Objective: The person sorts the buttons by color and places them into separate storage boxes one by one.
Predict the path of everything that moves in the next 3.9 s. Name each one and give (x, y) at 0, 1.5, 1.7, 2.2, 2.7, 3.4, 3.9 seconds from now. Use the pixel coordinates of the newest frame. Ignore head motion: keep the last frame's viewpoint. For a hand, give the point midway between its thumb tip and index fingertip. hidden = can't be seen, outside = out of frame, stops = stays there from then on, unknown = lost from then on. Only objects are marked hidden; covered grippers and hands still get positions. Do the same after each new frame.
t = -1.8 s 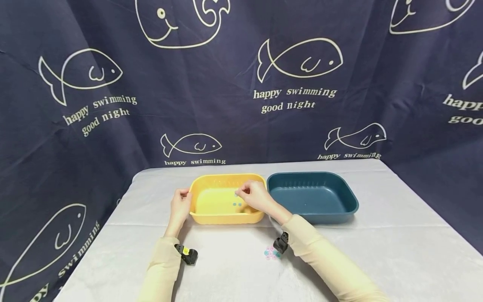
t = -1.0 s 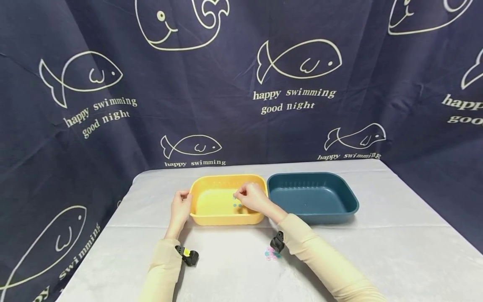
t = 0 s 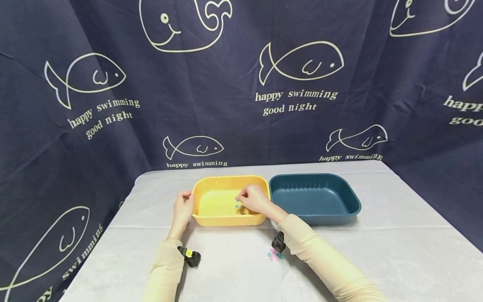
small blue button: (237, 198) (239, 211) stops
right hand: (242, 201) (245, 202) (248, 203) (251, 209) (256, 219) (261, 232) (267, 239)

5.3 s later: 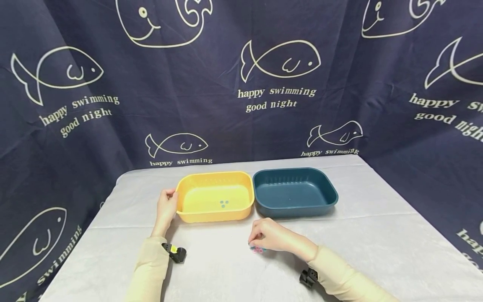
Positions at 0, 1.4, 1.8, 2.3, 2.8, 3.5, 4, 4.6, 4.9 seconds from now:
small blue button: (252, 247) (252, 246) (251, 242) (247, 232) (242, 221) (236, 212) (235, 205) (234, 198) (232, 197)
right hand: (254, 246) (258, 247) (256, 240) (252, 231) (246, 223) (240, 214) (240, 207) (238, 199) (237, 197)

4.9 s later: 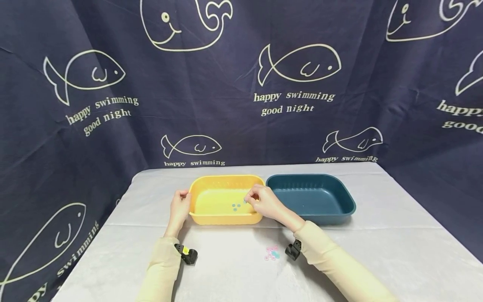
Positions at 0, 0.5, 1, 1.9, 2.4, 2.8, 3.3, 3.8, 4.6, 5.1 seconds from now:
right hand: (250, 201) (249, 199) (250, 197) (249, 193) (249, 194) (249, 193) (248, 194) (251, 195) (259, 201) (262, 207)

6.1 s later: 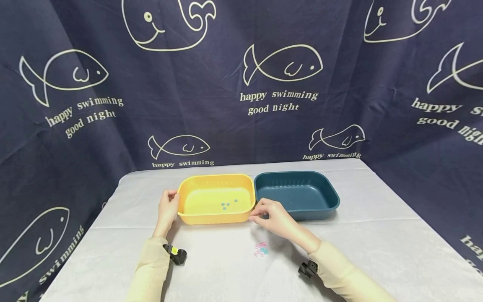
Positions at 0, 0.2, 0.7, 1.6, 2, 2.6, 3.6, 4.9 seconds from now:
small blue button: (266, 253) (266, 253) (266, 253) (266, 253) (266, 253) (266, 252) (266, 252) (260, 232)
right hand: (254, 219) (255, 222) (259, 229) (264, 238) (266, 242) (270, 252) (271, 254) (268, 234)

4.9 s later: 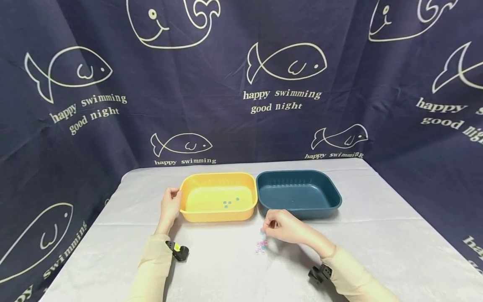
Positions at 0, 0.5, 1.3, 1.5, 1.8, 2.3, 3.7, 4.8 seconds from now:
small blue button: (263, 231) (255, 219) (247, 204) (245, 202) (243, 200) (240, 198) (234, 195) (237, 207)
right hand: (270, 232) (262, 220) (251, 205) (250, 204) (248, 201) (245, 199) (239, 196) (239, 195)

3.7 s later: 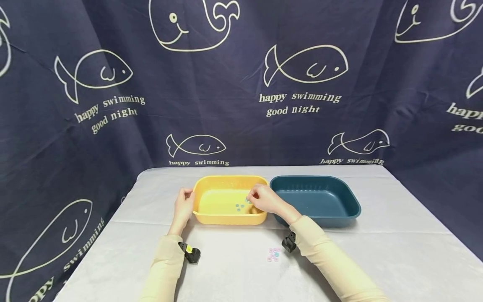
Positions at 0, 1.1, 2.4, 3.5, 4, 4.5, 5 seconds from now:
small blue button: (248, 199) (250, 211) stops
right hand: (253, 200) (252, 199) (259, 209) (266, 222) (272, 229) (277, 235) (281, 242)

